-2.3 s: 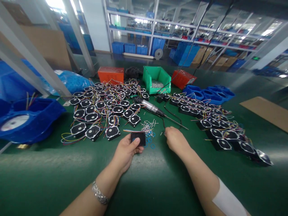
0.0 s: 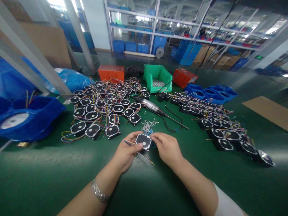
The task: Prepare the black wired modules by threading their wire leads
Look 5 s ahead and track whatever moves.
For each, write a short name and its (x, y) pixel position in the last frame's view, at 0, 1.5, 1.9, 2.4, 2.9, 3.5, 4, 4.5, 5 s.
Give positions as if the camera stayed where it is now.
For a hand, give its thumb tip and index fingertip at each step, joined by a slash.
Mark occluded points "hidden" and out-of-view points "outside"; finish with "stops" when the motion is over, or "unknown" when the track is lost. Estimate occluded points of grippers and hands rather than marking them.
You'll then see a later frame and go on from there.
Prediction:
black wired module with white rim: (144, 142) (140, 140) (143, 142) (148, 151) (147, 152) (148, 153) (148, 152) (149, 160) (150, 163)
left hand: (144, 144)/(142, 133) (139, 138)/(137, 133) (142, 142)/(138, 135) (147, 150)/(146, 142) (148, 150)/(146, 142) (148, 152)/(147, 144) (149, 151)/(143, 143) (150, 157)/(145, 149) (151, 156)/(145, 148)
right hand: (153, 135)/(150, 138) (157, 124)/(154, 125) (154, 135)/(152, 135) (156, 139)/(153, 141) (156, 139)/(155, 138) (155, 138)/(155, 141) (156, 134)/(157, 134) (156, 135)/(156, 135) (150, 149)/(145, 151)

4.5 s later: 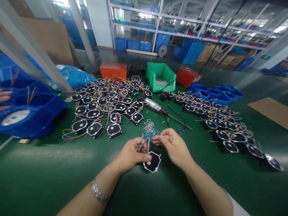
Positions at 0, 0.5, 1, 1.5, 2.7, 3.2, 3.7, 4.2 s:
black wired module with white rim: (152, 161) (152, 165) (135, 155) (134, 144) (123, 129) stops
black wired module with white rim: (210, 125) (210, 125) (210, 125) (209, 125) (140, 143) (142, 145) (147, 154) (142, 146)
left hand: (153, 159)/(147, 150) (154, 158)/(147, 149) (141, 146)/(137, 142) (144, 152)/(146, 149) (142, 139)/(146, 137) (140, 135)/(145, 137) (147, 140)/(150, 145) (142, 135)/(144, 140)
right hand: (159, 135)/(159, 136) (153, 150)/(148, 152) (190, 124)/(187, 119) (205, 125)/(212, 124) (156, 139)/(153, 136) (164, 135)/(164, 137) (150, 143)/(149, 146) (189, 154)/(182, 148)

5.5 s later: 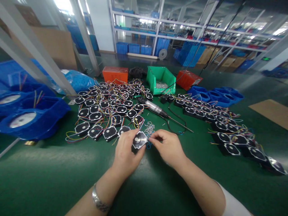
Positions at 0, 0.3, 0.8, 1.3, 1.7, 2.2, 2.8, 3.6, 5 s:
black wired module with white rim: (140, 140) (138, 140) (134, 136) (138, 139) (134, 137) (139, 141) (143, 145) (143, 144) hidden
left hand: (142, 144)/(139, 131) (142, 144)/(136, 132) (138, 140)/(132, 130) (140, 141)/(136, 130) (141, 141)/(135, 130) (139, 139)/(138, 132) (143, 143)/(140, 138) (142, 141)/(141, 138) unknown
right hand: (151, 139)/(151, 141) (150, 138)/(145, 139) (173, 123)/(171, 126) (171, 122)/(170, 120) (167, 122)/(164, 122) (162, 121)/(159, 122) (151, 137)/(150, 136) (152, 136)/(147, 138) unknown

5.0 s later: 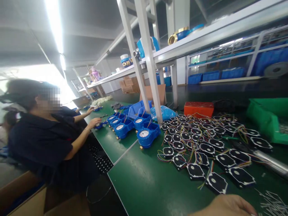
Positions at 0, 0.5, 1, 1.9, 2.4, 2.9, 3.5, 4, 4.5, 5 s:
black wired module with white rim: hidden hidden outside outside outside outside outside outside (240, 200) (248, 189)

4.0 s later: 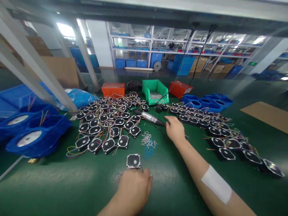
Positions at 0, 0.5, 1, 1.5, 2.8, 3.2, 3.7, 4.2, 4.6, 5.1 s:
black wired module with white rim: (133, 161) (131, 144) (132, 135) stops
black wired module with white rim: (159, 108) (158, 107) (156, 113) (137, 148) (151, 162) (129, 149) (132, 151) (135, 150) (135, 150) (132, 147)
left hand: (148, 176)/(146, 179) (137, 159)/(140, 146) (137, 149)/(136, 144) (135, 146)/(137, 147) (144, 167)/(152, 161) (134, 151)/(129, 144) (131, 145)/(131, 143) (131, 146)/(134, 146) (132, 146)/(135, 147) (131, 146)/(132, 144)
right hand: (168, 122)/(165, 116) (155, 110)/(157, 105) (156, 117)/(157, 113) (152, 145)/(151, 140) (149, 151)/(150, 148) (155, 140)/(154, 138) (155, 147)/(153, 150) (145, 150)/(142, 151) (145, 151)/(143, 153) (156, 139)/(152, 138)

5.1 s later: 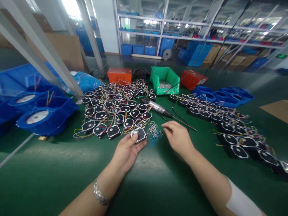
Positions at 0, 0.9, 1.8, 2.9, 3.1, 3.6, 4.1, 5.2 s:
black wired module with white rim: (139, 135) (144, 140) (147, 144) (145, 141) (146, 142) (144, 147) (146, 148) (146, 148)
left hand: (139, 134)/(139, 132) (144, 138)/(144, 137) (146, 141)/(147, 139) (146, 141)/(144, 133) (145, 140)/(142, 135) (146, 141)/(143, 137) (149, 143)/(143, 139) (148, 143)/(142, 139)
right hand: (164, 130)/(160, 128) (158, 133)/(155, 134) (157, 138)/(151, 137) (163, 144)/(160, 145) (162, 141)/(158, 142) (160, 129)/(161, 127) (155, 136)/(159, 135) (154, 138)/(150, 140)

